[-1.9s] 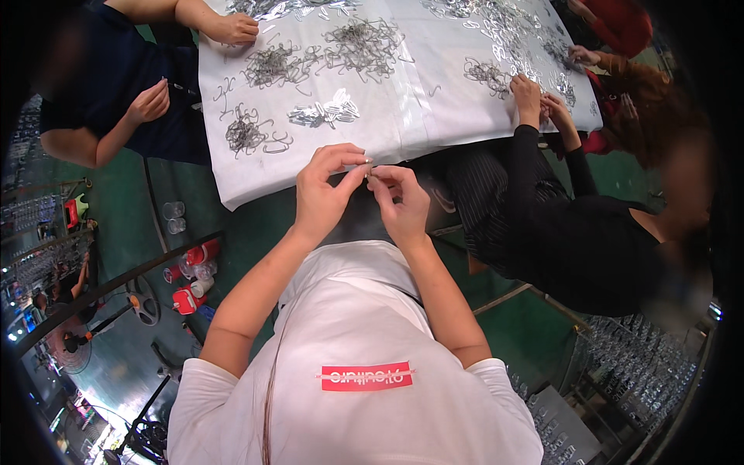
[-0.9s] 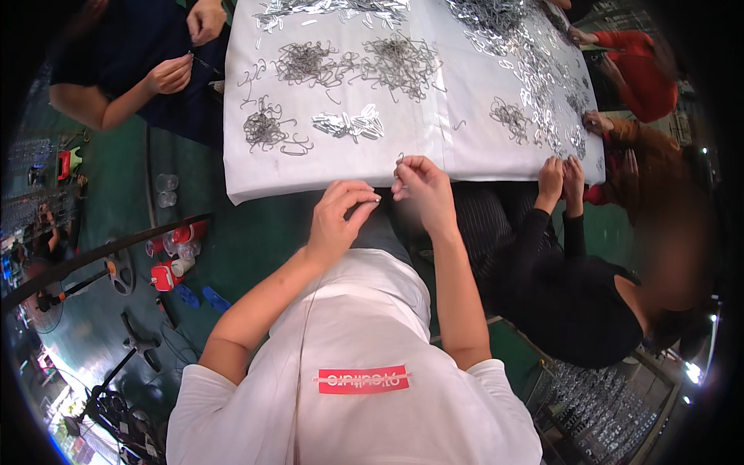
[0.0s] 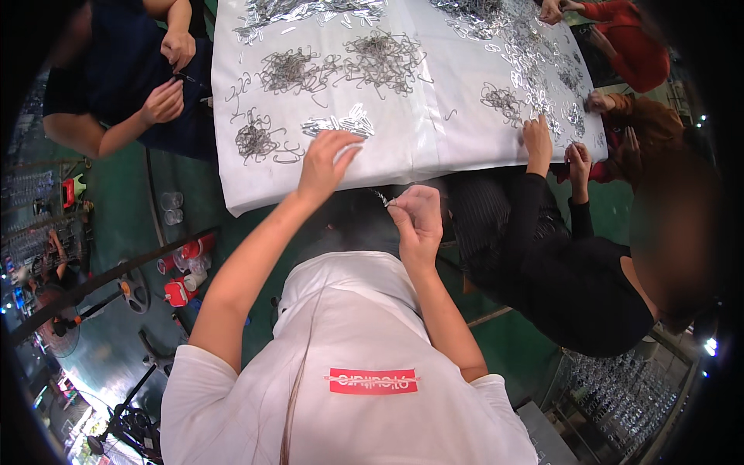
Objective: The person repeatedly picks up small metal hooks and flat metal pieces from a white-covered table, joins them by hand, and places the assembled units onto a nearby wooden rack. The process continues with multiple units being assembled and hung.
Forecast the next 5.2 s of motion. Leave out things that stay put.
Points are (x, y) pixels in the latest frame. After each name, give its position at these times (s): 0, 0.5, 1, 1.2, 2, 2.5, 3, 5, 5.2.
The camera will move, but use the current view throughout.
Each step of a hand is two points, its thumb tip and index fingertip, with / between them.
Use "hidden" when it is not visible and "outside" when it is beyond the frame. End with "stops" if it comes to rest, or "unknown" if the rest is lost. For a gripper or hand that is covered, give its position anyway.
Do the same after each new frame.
chain of metal hooks and flat links: (384, 200) (388, 192) (379, 194) (382, 192) (372, 190) (379, 195) stops
flat silver link: hidden hidden (367, 115) (374, 144) (372, 184) hidden hidden hidden hidden
wire S-hook: hidden hidden hidden hidden hidden (392, 109) (383, 123) (383, 196) (381, 192)
left hand: (356, 152)/(359, 142) (356, 124)/(362, 119) (363, 120)/(364, 115) (370, 151)/(372, 144) (368, 190)/(369, 183) (374, 203)/(376, 194) (371, 210)/(374, 200) (378, 167)/(380, 156) (378, 181)/(382, 173)
right hand: (388, 206)/(393, 204) (390, 202)/(394, 198) (384, 200)/(388, 196) (382, 199)/(387, 194) (375, 200)/(380, 195) (390, 116)/(392, 115) (381, 124)/(383, 128) (381, 206)/(385, 201) (381, 201)/(386, 195)

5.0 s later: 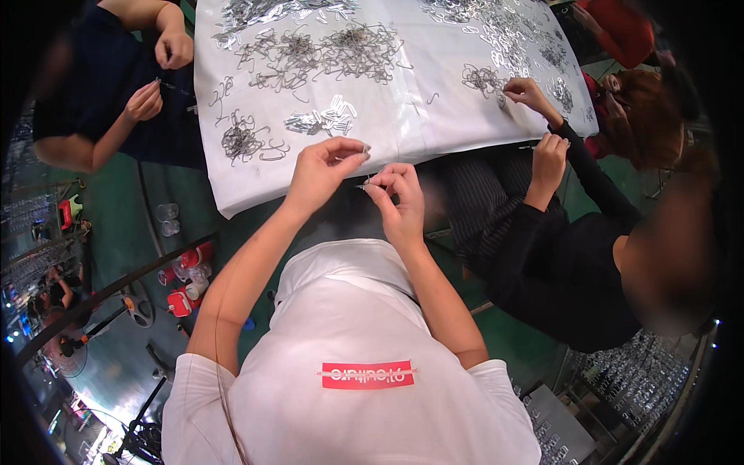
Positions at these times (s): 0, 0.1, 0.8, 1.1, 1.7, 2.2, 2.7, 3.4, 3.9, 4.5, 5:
chain of metal hooks and flat links: (363, 186) (362, 182) (365, 186) (356, 173) (362, 189) (363, 192) (357, 201) (353, 202) (353, 200) (354, 187) (365, 194)
wire S-hook: hidden hidden hidden hidden hidden hidden hidden hidden hidden (400, 107) (387, 142)
left hand: (361, 151)/(363, 141) (362, 165)/(365, 156) (360, 194)/(362, 185) (355, 186)/(357, 176) (358, 196)/(359, 185) (356, 201)/(357, 190) (355, 208)/(354, 200) (350, 209)/(349, 202) (349, 208)/(350, 197) (353, 201)/(355, 192) (363, 199)/(365, 191)
right hand: (368, 190)/(371, 184) (367, 185)/(371, 178) (386, 93)/(388, 92) (386, 90)/(389, 90) (303, 125)/(306, 122) (309, 129)/(308, 126) (283, 134)/(285, 130) (280, 123)/(285, 118) (298, 137)/(301, 135) (400, 105)/(404, 104) (390, 142)/(389, 141)

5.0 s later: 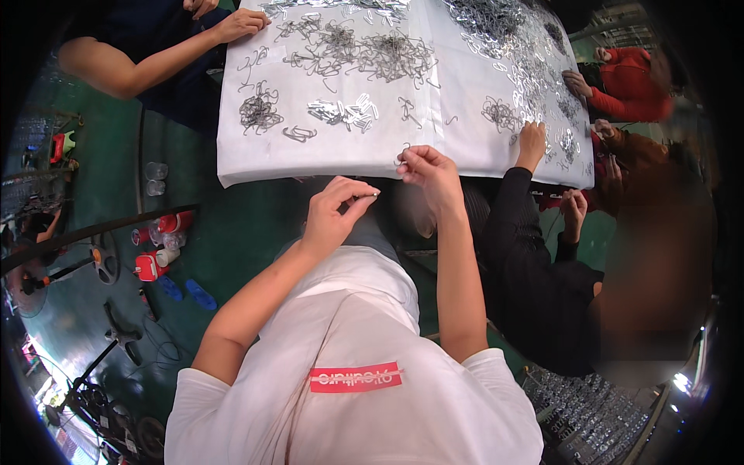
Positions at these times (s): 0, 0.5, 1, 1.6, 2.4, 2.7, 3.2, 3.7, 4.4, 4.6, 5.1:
chain of metal hooks and flat links: (374, 195) (380, 205) (386, 199) (376, 191) (366, 185) (373, 183) (374, 189) (371, 188) (382, 185) (381, 188) (386, 183)
wire S-hook: (403, 152) (393, 194) (402, 185) (382, 196) (373, 181) hidden hidden hidden hidden hidden hidden
wire S-hook: hidden hidden hidden hidden hidden hidden (411, 120) (387, 165) (394, 185) (389, 190) hidden
left hand: (371, 200)/(374, 192) (368, 210)/(376, 200) (376, 204)/(384, 193) (349, 117)/(348, 112) (371, 166)/(372, 161) (371, 177)/(373, 173) (368, 191)/(373, 184) (363, 191)/(371, 181) (359, 148)/(362, 134) (368, 132)/(369, 119) (373, 139)/(376, 133)
right hand: (406, 153)/(404, 152) (391, 199)/(391, 196) (394, 195)/(396, 194) (375, 202)/(382, 198) (370, 190)/(374, 186) (368, 191)/(375, 186) (416, 122)/(419, 122) (389, 169)/(388, 167) (386, 191)/(393, 188) (381, 197)/(387, 193) (384, 188)/(390, 185)

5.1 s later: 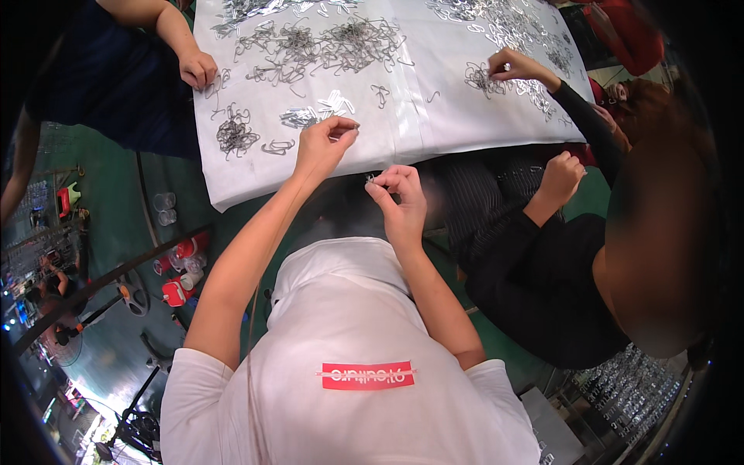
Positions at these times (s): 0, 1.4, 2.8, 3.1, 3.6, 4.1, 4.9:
chain of metal hooks and flat links: (370, 181) (369, 178) (361, 184) (352, 191) (349, 184) (358, 169) (351, 172)
wire S-hook: hidden (386, 93) (367, 183) (356, 198) hidden hidden hidden
flat silver link: hidden hidden hidden hidden (334, 100) (360, 154) hidden
left hand: (352, 136)/(354, 128) (363, 185)/(367, 174) (351, 183)/(351, 168) (326, 111)/(327, 104) (331, 100)/(333, 93) (354, 156)/(358, 147) (346, 181)/(349, 171)
right hand: (369, 187)/(374, 183) (391, 90)/(394, 90) (368, 187)/(372, 185) (357, 204)/(363, 198) (350, 198)/(355, 192) (360, 177)/(366, 173) (378, 129)/(391, 104)

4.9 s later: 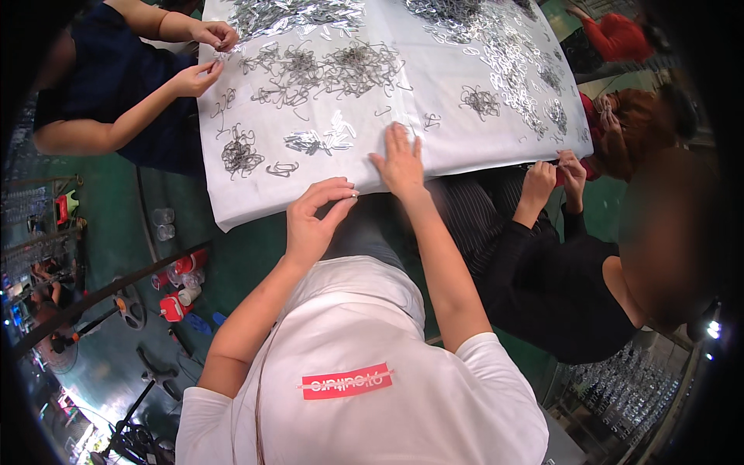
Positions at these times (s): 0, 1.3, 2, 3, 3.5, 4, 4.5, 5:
chain of metal hooks and flat links: (355, 195) (360, 205) (371, 199) (371, 191) (377, 195) (380, 189) stops
wire S-hook: (403, 128) (365, 207) (378, 200) hidden hidden hidden hidden hidden
flat silver link: hidden hidden hidden (351, 135) (367, 150) (390, 173) hidden hidden
left hand: (349, 203)/(352, 194) (352, 212)/(356, 200) (334, 124)/(327, 119) (353, 140)/(352, 135) (357, 139)/(360, 133) (384, 175)/(388, 163) (375, 192)/(381, 180) (375, 195)/(380, 183)
right hand: (377, 152)/(390, 128) (370, 204)/(368, 201) (376, 204)/(380, 204) (373, 192)/(377, 190) (381, 194)/(384, 191) (385, 187)/(389, 183) (434, 128)/(436, 124) (427, 140)/(427, 137)

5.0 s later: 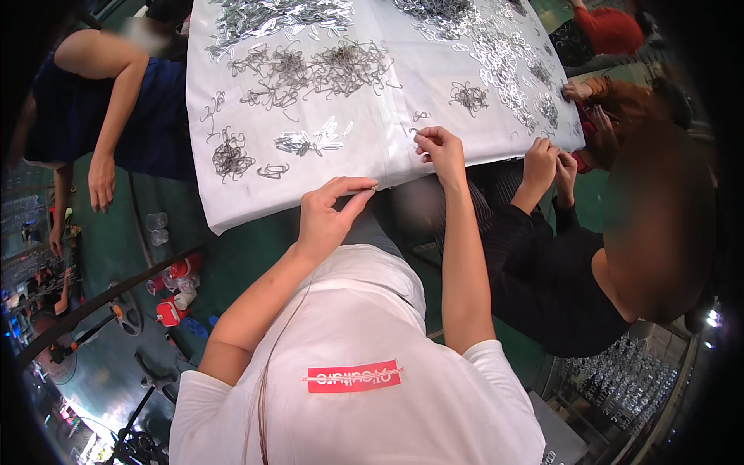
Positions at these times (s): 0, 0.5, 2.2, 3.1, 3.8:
chain of metal hooks and flat links: (375, 188) (378, 197) (367, 182) (376, 196) (363, 262)
wire S-hook: (415, 133) (388, 195) hidden hidden hidden
wire S-hook: hidden hidden hidden (377, 87) (417, 201)
left hand: (366, 194)/(371, 183) (369, 202)/(370, 182) (362, 176)/(365, 166) (370, 202)/(373, 189) (353, 261)/(360, 257)
right hand: (417, 137)/(417, 135) (393, 191)/(394, 189) (368, 189)/(374, 184) (378, 84)/(382, 85) (407, 206)/(409, 201)

